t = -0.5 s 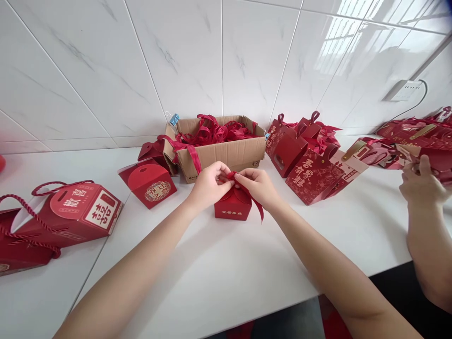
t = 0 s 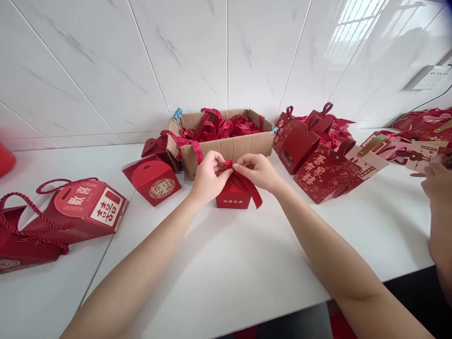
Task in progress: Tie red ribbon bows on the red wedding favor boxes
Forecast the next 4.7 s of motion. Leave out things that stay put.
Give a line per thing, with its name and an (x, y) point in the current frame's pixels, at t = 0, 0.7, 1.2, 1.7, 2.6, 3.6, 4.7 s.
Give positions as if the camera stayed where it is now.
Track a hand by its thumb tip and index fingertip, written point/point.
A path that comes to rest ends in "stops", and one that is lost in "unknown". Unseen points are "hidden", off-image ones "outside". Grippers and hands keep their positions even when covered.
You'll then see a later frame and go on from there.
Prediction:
small red favor box with gold lettering: (234, 191) (233, 192) (231, 195) (231, 197) (232, 196) (232, 207) (227, 220)
red satin ribbon: (235, 173) (235, 173) (237, 175) (237, 176) (237, 177) (244, 200) (232, 210)
left hand: (233, 170)/(223, 164) (233, 171)/(223, 166) (233, 172)/(226, 172) (236, 179)/(235, 183) (229, 179)/(230, 180) (239, 198)/(235, 199) (229, 201)/(232, 203)
right hand: (234, 165)/(240, 174) (230, 167)/(242, 174) (234, 165)/(246, 173) (234, 170)/(250, 174) (237, 173)/(242, 178) (246, 198)/(252, 206) (252, 197)/(252, 202)

